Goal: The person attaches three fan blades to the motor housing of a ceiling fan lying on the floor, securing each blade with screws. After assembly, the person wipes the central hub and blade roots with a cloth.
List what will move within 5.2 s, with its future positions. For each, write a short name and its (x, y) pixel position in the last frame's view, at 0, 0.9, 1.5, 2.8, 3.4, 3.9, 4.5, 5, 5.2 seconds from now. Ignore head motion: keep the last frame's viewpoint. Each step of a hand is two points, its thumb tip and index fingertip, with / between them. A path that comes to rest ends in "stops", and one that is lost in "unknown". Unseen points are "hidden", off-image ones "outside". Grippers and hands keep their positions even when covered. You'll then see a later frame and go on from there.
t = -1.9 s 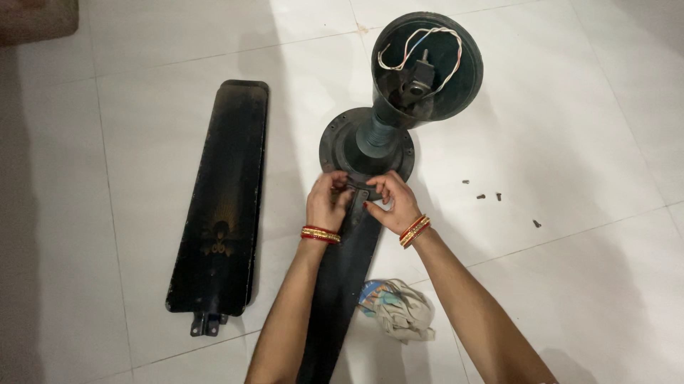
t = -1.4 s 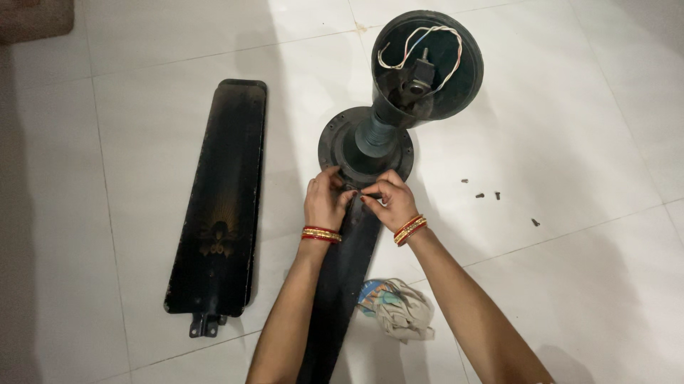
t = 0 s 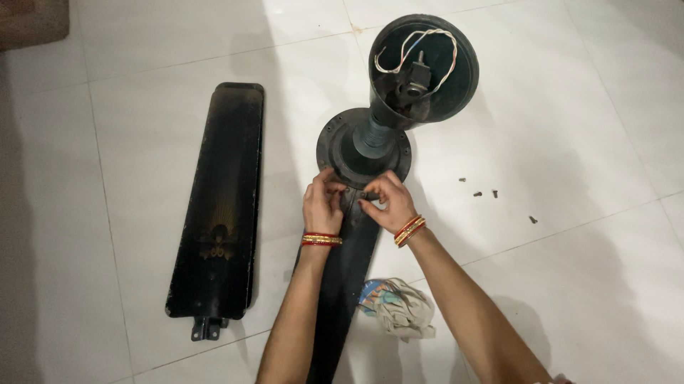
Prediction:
black fan blade: (220, 206) (220, 206) (214, 222) (304, 212) (536, 243) (575, 204) (513, 117) (497, 120) (512, 118)
left hand: (336, 194)/(332, 169) (333, 201)/(328, 177) (206, 260)/(171, 249) (246, 336)/(247, 336) (405, 334)/(400, 338) (480, 271)/(490, 251) (429, 191)/(434, 158) (414, 174)/(411, 145) (426, 167)/(425, 139)
right hand: (364, 203)/(368, 190) (366, 201)/(363, 193) (270, 268)/(259, 255) (326, 325)/(333, 296) (418, 356)/(417, 287) (507, 224)/(513, 230) (487, 144)/(489, 137) (477, 144)/(477, 143) (480, 150)/(477, 155)

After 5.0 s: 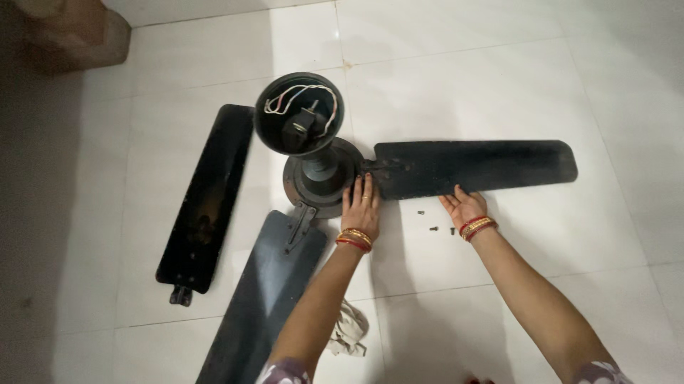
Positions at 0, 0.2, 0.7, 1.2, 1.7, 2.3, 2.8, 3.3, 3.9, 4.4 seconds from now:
black fan blade: (470, 166) (471, 169) (464, 162) (464, 162) (464, 162) (455, 153) (461, 162) (467, 166) (464, 162) (462, 160)
small dark screw: (452, 230) (452, 230) (443, 231) (425, 201) (405, 167) hidden hidden hidden hidden hidden
left hand: (372, 213)/(373, 184) (381, 208)/(381, 180) (431, 235)/(435, 229) (419, 214)/(420, 208) (387, 206)/(382, 210) (387, 179)/(390, 176) stops
right hand: (456, 188)/(459, 187) (457, 194)/(455, 199) (448, 234)/(446, 229) (432, 217)/(426, 213) (409, 171)/(406, 165) (364, 161)/(372, 166) (364, 160)/(377, 168) (377, 161)/(371, 157) (365, 157)/(361, 154) (364, 164)/(358, 158)

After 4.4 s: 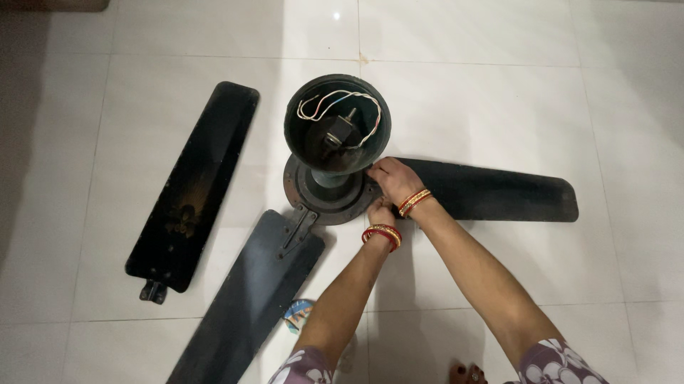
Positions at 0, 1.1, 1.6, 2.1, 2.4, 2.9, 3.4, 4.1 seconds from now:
left hand: (388, 196)/(395, 194) (388, 196)/(395, 194) (387, 195)/(395, 195) (388, 194)/(393, 195) (389, 194)/(393, 193) (373, 207)/(379, 204) (359, 198)/(372, 197) (391, 213)/(397, 208)
right hand: (376, 180)/(370, 172) (368, 175)/(373, 166) (362, 169)/(376, 170) (381, 173)/(373, 165) (370, 178)/(376, 174) (385, 201)/(382, 197) (382, 225)/(376, 219) (383, 195)/(377, 189)

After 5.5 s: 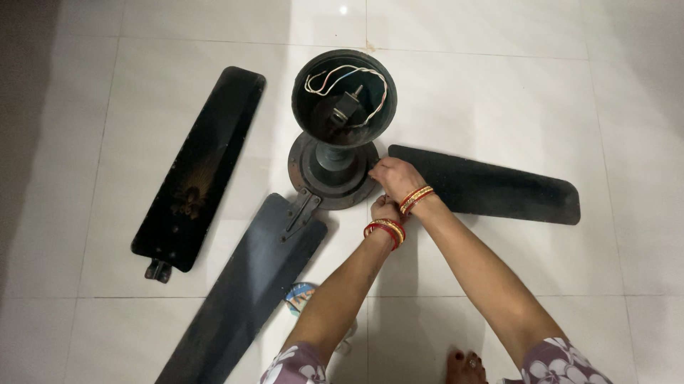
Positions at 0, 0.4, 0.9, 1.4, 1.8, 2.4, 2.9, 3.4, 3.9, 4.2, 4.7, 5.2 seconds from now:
left hand: (391, 194)/(397, 193) (392, 195)/(396, 192) (390, 200)/(387, 201) (389, 204)/(371, 189) (378, 201)/(363, 173) (376, 185)/(363, 173) (374, 177)/(367, 170) (377, 174)/(368, 170) (377, 175)/(368, 172) stops
right hand: (378, 177)/(372, 173) (369, 176)/(376, 171) (373, 177)/(379, 173) (376, 180)/(381, 175) (377, 179)/(380, 171) (385, 166)/(379, 157) (379, 160)/(377, 153) (378, 161)/(374, 159) (379, 162)/(376, 157) (380, 162)/(380, 156) (377, 162)/(384, 160) (383, 163)/(385, 156)

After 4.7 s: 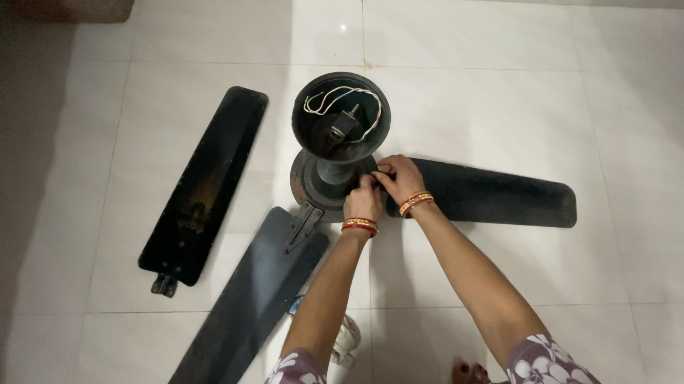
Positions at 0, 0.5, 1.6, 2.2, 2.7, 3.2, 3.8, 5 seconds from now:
black fan blade: (204, 189) (204, 189) (204, 189) (204, 189) (204, 189) (208, 191) (195, 132) (258, 93)
left hand: (377, 187)/(372, 180) (380, 190)/(368, 182) (369, 209)/(360, 183) (367, 213)/(361, 188) (288, 211)/(290, 210) (219, 222)/(209, 199) (175, 161)/(170, 144) (306, 158)/(315, 157)
right hand: (377, 173)/(383, 171) (382, 174)/(385, 168) (370, 193)/(373, 191) (370, 193)/(379, 194) (300, 229)/(297, 220) (260, 209)/(248, 198) (244, 192)/(247, 175) (304, 125)/(327, 112)

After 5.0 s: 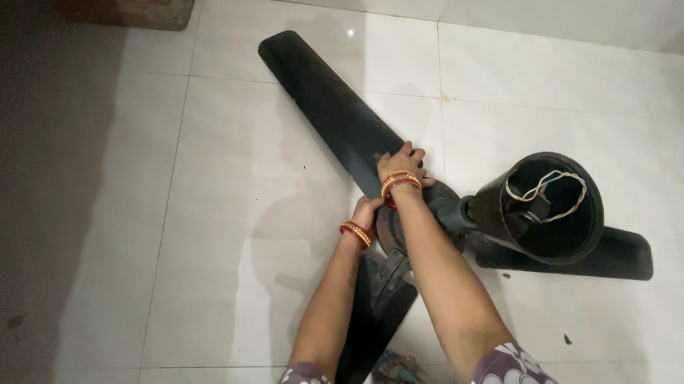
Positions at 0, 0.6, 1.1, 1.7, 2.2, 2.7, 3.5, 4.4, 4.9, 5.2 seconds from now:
black fan blade: (339, 117) (319, 126) (324, 119) (341, 121) (341, 121) (341, 121) (341, 121) (330, 128) (333, 129) (324, 126)
small dark screw: (568, 339) (568, 339) (568, 339) (568, 339) (568, 339) hidden hidden hidden (404, 190) (404, 190)
left hand: (385, 192)/(389, 189) (375, 205)/(378, 196) (369, 188)/(366, 178) (365, 203)/(353, 189) (489, 312)/(517, 301) (513, 291)/(523, 283) (469, 291)/(479, 285) (378, 209)/(364, 202) (365, 194)/(350, 189) (358, 194)/(346, 188)
right hand: (386, 156)/(410, 143) (380, 168)/(396, 150) (375, 193)/(389, 174) (376, 230)/(376, 216) (475, 296)/(477, 286) (575, 349)/(583, 335) (464, 300)/(464, 291) (453, 197)/(445, 192) (413, 194)/(406, 189) (414, 193)/(406, 188)

